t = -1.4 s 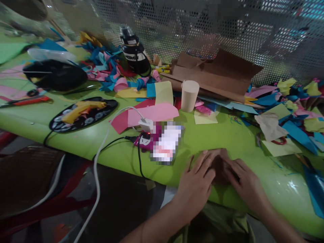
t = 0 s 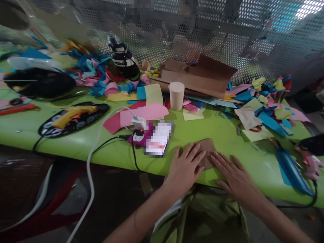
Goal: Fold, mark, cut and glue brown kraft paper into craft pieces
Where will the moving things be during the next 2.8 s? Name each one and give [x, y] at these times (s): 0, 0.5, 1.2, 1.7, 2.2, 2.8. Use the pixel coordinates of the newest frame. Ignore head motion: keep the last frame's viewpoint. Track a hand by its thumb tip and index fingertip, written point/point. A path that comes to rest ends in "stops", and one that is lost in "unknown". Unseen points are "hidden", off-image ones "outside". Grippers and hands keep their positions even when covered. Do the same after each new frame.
small folded brown paper piece: [206, 154] [207, 155] [218, 156] [248, 120] [241, 121] [246, 122]
left hand: [202, 166]/[206, 152] [203, 168]/[207, 154] [207, 150]/[208, 145] [248, 114]/[238, 109] [235, 125]/[231, 124] [231, 125]/[227, 121]
right hand: [214, 181]/[211, 159] [216, 182]/[209, 164] [226, 167]/[226, 150] [254, 128]/[252, 128] [253, 130]/[248, 129] [251, 131]/[252, 136]

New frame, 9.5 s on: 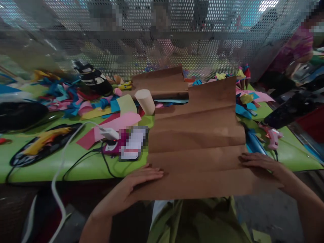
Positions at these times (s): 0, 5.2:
left hand: [150, 193]/[162, 175] [162, 156]/[159, 160]
right hand: [256, 167]/[248, 152] [257, 164]/[245, 165]

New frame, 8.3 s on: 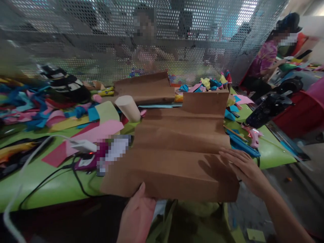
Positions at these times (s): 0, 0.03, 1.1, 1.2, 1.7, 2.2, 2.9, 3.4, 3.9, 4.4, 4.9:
large notched brown kraft paper sheet: [180, 150] [180, 149] [185, 150] [186, 151] [187, 132] [185, 132] [183, 132] [186, 131] stops
blue utility knife: [244, 144] [244, 144] [244, 144] [244, 144] [244, 144] [245, 147] [271, 171] [271, 179] [268, 179] [266, 180] [251, 179]
left hand: [146, 181]/[147, 169] [146, 181]/[147, 169] [157, 177]/[157, 166] [155, 176]/[153, 165] [191, 159]/[194, 147] [210, 160]/[216, 149] [213, 160]/[219, 148] [223, 160]/[230, 151] [222, 160]/[231, 154] stops
right hand: [231, 164]/[220, 154] [227, 162]/[216, 153] [244, 162]/[231, 153] [242, 170]/[230, 159] [234, 147]/[241, 133] [247, 150]/[242, 140] [271, 177]/[265, 167] [272, 186]/[266, 173] [267, 186]/[261, 172] [266, 186]/[259, 173] [255, 184]/[248, 173]

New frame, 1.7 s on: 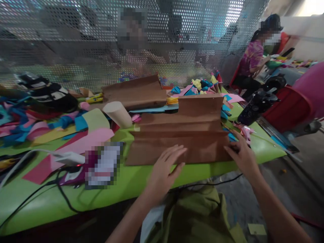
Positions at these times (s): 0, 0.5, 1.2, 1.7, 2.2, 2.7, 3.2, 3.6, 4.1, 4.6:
blue utility knife: [234, 140] [238, 144] [263, 166] [264, 175] [261, 175] [260, 176] [246, 176] [239, 176] [240, 177] [231, 178]
left hand: [184, 162]/[187, 149] [204, 161]/[210, 150] [208, 161]/[213, 148] [218, 159]/[224, 150] [217, 160]/[225, 153] [217, 161]/[225, 153] [218, 160]/[225, 153] [221, 159]/[226, 151] [205, 160]/[212, 151] [207, 160]/[213, 151]
right hand: [227, 146]/[233, 131] [240, 148]/[235, 138] [264, 172]/[258, 163] [265, 181]/[259, 168] [261, 181]/[255, 168] [260, 181]/[253, 169] [249, 181]/[243, 170] [242, 181]/[235, 170] [240, 182]/[236, 169] [231, 183]/[226, 172]

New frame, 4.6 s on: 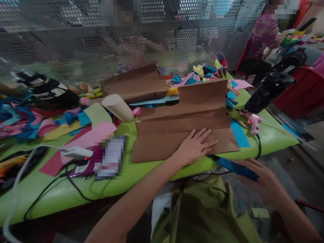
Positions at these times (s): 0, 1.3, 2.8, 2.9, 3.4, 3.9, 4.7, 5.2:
blue utility knife: [236, 168] [218, 170] [203, 173] [199, 175] [190, 178] [173, 182] [192, 187] [252, 135]
left hand: [211, 150]/[218, 141] [203, 151]/[208, 140] [174, 158]/[182, 146] [175, 158]/[183, 146] [168, 156]/[177, 145] [169, 157]/[178, 145] [169, 158]/[176, 142] [163, 134]/[164, 120]
right hand: [237, 173]/[231, 162] [219, 175]/[214, 164] [203, 179]/[199, 167] [199, 180]/[195, 169] [190, 184]/[187, 171] [173, 187]/[170, 176] [194, 193]/[189, 179] [253, 140]/[257, 129]

